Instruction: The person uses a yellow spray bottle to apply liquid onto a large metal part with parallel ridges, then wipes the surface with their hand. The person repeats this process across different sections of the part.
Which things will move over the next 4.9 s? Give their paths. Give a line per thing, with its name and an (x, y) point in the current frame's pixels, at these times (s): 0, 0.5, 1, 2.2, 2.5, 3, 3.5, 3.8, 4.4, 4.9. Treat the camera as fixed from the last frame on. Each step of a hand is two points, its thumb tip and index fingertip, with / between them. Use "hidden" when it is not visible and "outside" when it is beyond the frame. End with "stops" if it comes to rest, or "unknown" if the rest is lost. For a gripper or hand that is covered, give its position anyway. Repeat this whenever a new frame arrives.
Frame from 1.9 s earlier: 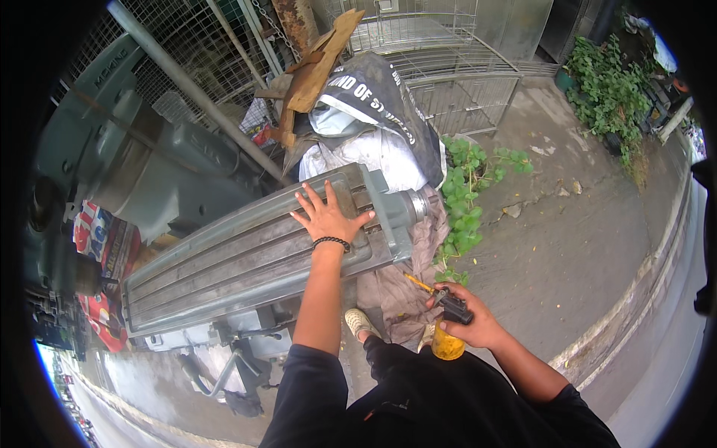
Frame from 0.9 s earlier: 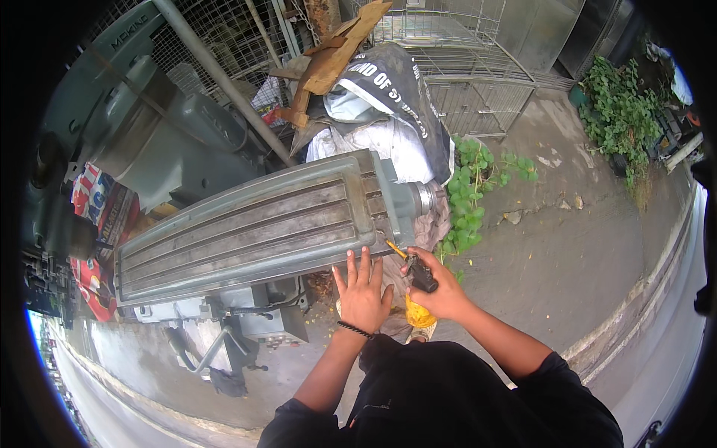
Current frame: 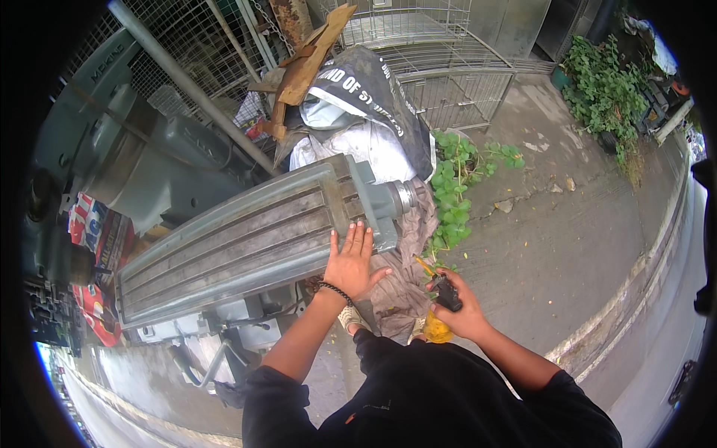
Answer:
yellow spray bottle with black trigger: (439, 318) (439, 321) (440, 322) (408, 327) (379, 315) (366, 321) (395, 316) (377, 326) (317, 330) (341, 331)
left hand: (388, 271)/(367, 229) (389, 294)/(372, 249) unknown
right hand: (434, 307)/(437, 269) (434, 309)/(438, 272) (433, 311)/(438, 273) (399, 317)/(394, 278) (370, 303)/(365, 264) (351, 310)/(349, 273) (393, 303)/(397, 265) (372, 313)/(370, 276) (305, 324)/(292, 288) (331, 323)/(325, 283)

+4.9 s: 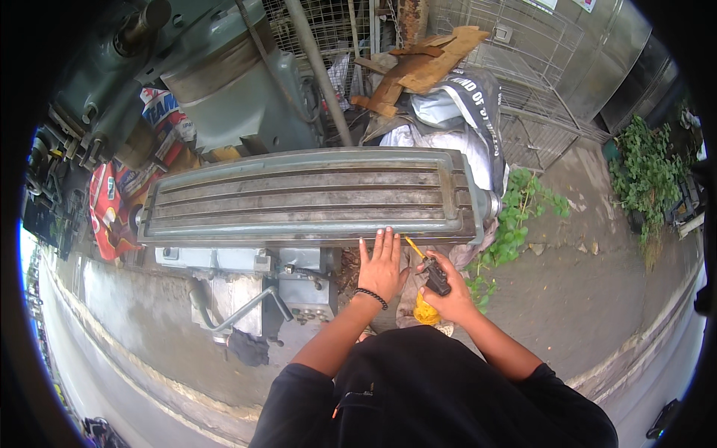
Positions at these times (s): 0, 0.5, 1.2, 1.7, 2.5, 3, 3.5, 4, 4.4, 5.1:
yellow spray bottle with black trigger: (429, 300) (429, 305) (354, 289) (378, 288) (329, 287) (324, 281) (361, 280) (307, 276) (282, 259) (245, 250)
left hand: (407, 270)/(395, 235) (373, 263)/(356, 231) (321, 266)/(305, 235) (369, 272)/(363, 238) (286, 257)/(260, 233) (301, 260)/(275, 233) (358, 271)/(342, 237) (271, 253)/(248, 233) (256, 255)/(238, 234) (237, 255)/(216, 237)
right hand: (422, 291)/(428, 253) (420, 297)/(422, 258) (343, 282)/(336, 246) (374, 276)/(378, 238) (317, 282)/(311, 246) (313, 275)/(304, 240) (355, 278)/(346, 235) (299, 270)/(283, 239) (269, 253)/(254, 229) (231, 247)/(220, 227)

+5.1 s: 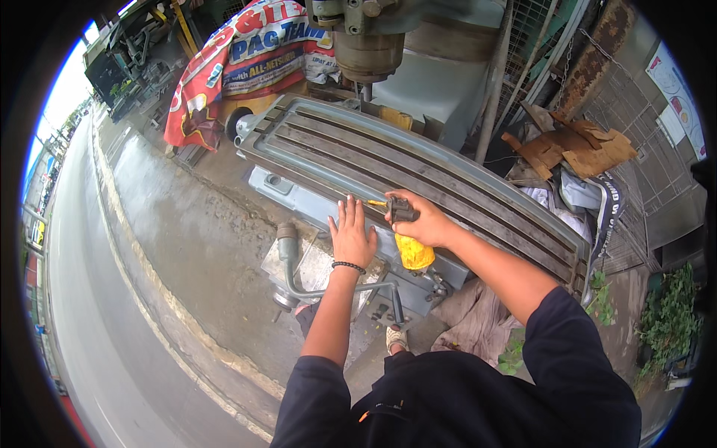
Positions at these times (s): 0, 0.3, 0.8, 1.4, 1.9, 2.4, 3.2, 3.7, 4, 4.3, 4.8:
yellow spray bottle with black trigger: (410, 240) (475, 276) (499, 304) (466, 294) (531, 269) (539, 295) (415, 262) (366, 223) (356, 215) (380, 229) (450, 269)
left hand: (370, 231)/(356, 201) (409, 246)/(398, 213) (473, 295)/(473, 261) (350, 210)/(329, 182) (476, 282)/(480, 252) (469, 287)/(464, 248) (310, 183)/(296, 166) (310, 213)/(302, 182) (316, 210)/(306, 180) (321, 211)/(313, 178) (384, 245)/(398, 218)
right hand: (395, 229)/(387, 199) (470, 264)/(470, 226) (499, 293)/(506, 255) (460, 287)/(462, 246) (541, 254)/(556, 220) (550, 281)/(567, 249) (403, 251)/(399, 212) (351, 209)/(344, 183) (341, 203)/(335, 179) (364, 217)/(355, 191) (445, 257)/(444, 220)

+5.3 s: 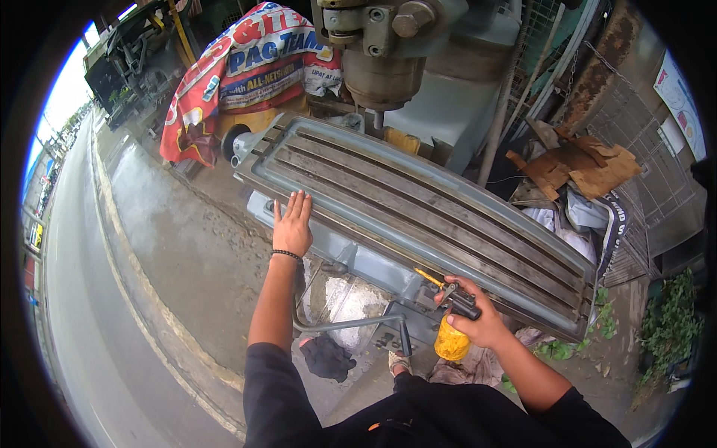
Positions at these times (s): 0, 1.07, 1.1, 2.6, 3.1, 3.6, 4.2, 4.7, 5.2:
yellow spray bottle with black trigger: (455, 328) (431, 394) (431, 396) (242, 209) (235, 213) (232, 254) (227, 251) (232, 265) (233, 289)
left hand: (301, 224)/(308, 195) (268, 430)/(260, 428) (272, 430)/(264, 427) (220, 220)/(226, 206) (256, 187)/(266, 158) (246, 199)/(263, 170) (242, 200)/(262, 171) (262, 217)/(285, 196) (293, 223)/(312, 205)
right hand: (449, 319)/(447, 279) (434, 381)/(437, 348) (432, 385)/(434, 354) (238, 194)/(252, 174) (237, 202)/(250, 178) (236, 246)/(260, 229) (229, 244)/(254, 227) (236, 258)/(259, 243) (238, 284)/(268, 277)

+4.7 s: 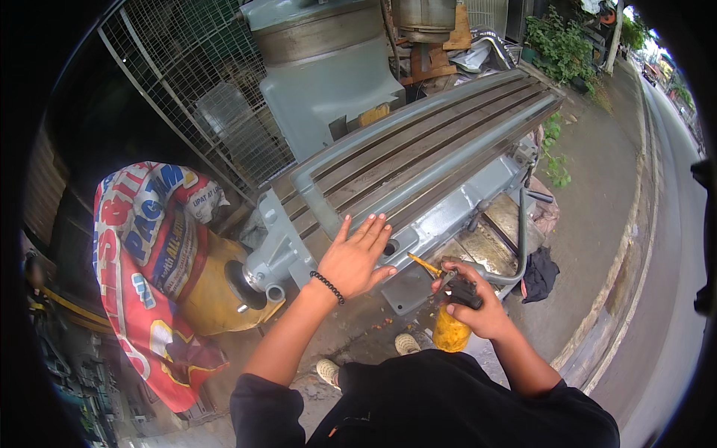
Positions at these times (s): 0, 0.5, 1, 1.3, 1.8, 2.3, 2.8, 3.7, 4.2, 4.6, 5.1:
yellow spray bottle with black trigger: (454, 318) (485, 323) (440, 322) (429, 328) (452, 329) (473, 359) (424, 369) (472, 348) (478, 336) (476, 333) (465, 345)
left hand: (393, 269)/(387, 225) (415, 238)/(414, 201) (350, 284)/(321, 245) (354, 273)/(326, 233) (338, 306)/(345, 266) (369, 271)/(393, 219) (315, 302)/(340, 259) (412, 238)/(440, 215) (395, 235)/(430, 222) (384, 252)/(402, 222) (398, 230)/(421, 196)
right hand: (447, 310)/(444, 267) (484, 312)/(486, 268) (433, 315)/(425, 268) (422, 324)/(406, 276) (443, 327)/(436, 281) (465, 354)/(475, 313) (414, 361)/(432, 320) (464, 343)/(483, 302) (468, 331)/(481, 289) (466, 328)/(475, 285) (457, 334)/(465, 291)

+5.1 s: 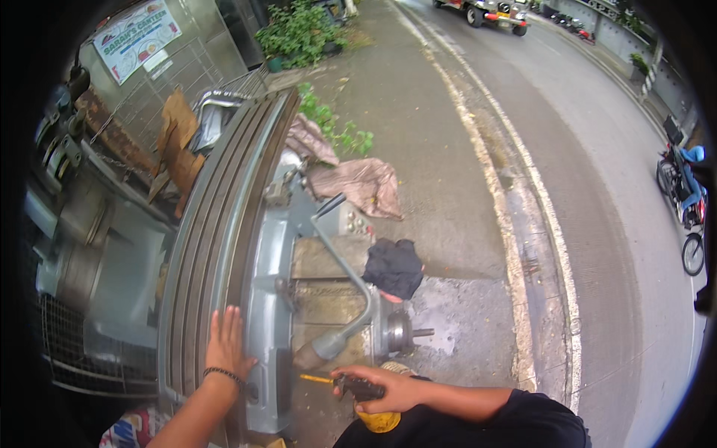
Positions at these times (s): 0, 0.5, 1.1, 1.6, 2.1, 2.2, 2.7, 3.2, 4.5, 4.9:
yellow spray bottle with black trigger: (376, 410) (376, 403) (283, 425) (236, 425) (298, 415) (309, 415) (314, 423) (338, 425) (367, 403) (381, 404)
left hand: (254, 358)/(241, 318) (264, 414)/(240, 374) outside (221, 429)/(199, 414) (221, 425)/(197, 409) (221, 422)/(197, 406) (218, 417)/(197, 409) (214, 429)/(193, 416) (289, 427)/(252, 399) (270, 404)/(241, 363)
right hand: (361, 408)/(331, 372) (358, 402)/(329, 369) (278, 424)/(233, 399) (218, 427)/(193, 409) (289, 414)/(250, 386) (300, 415)/(260, 387) (313, 423)/(267, 401) (320, 428)/(277, 405) (355, 405)/(313, 375) (370, 405)/(336, 371)

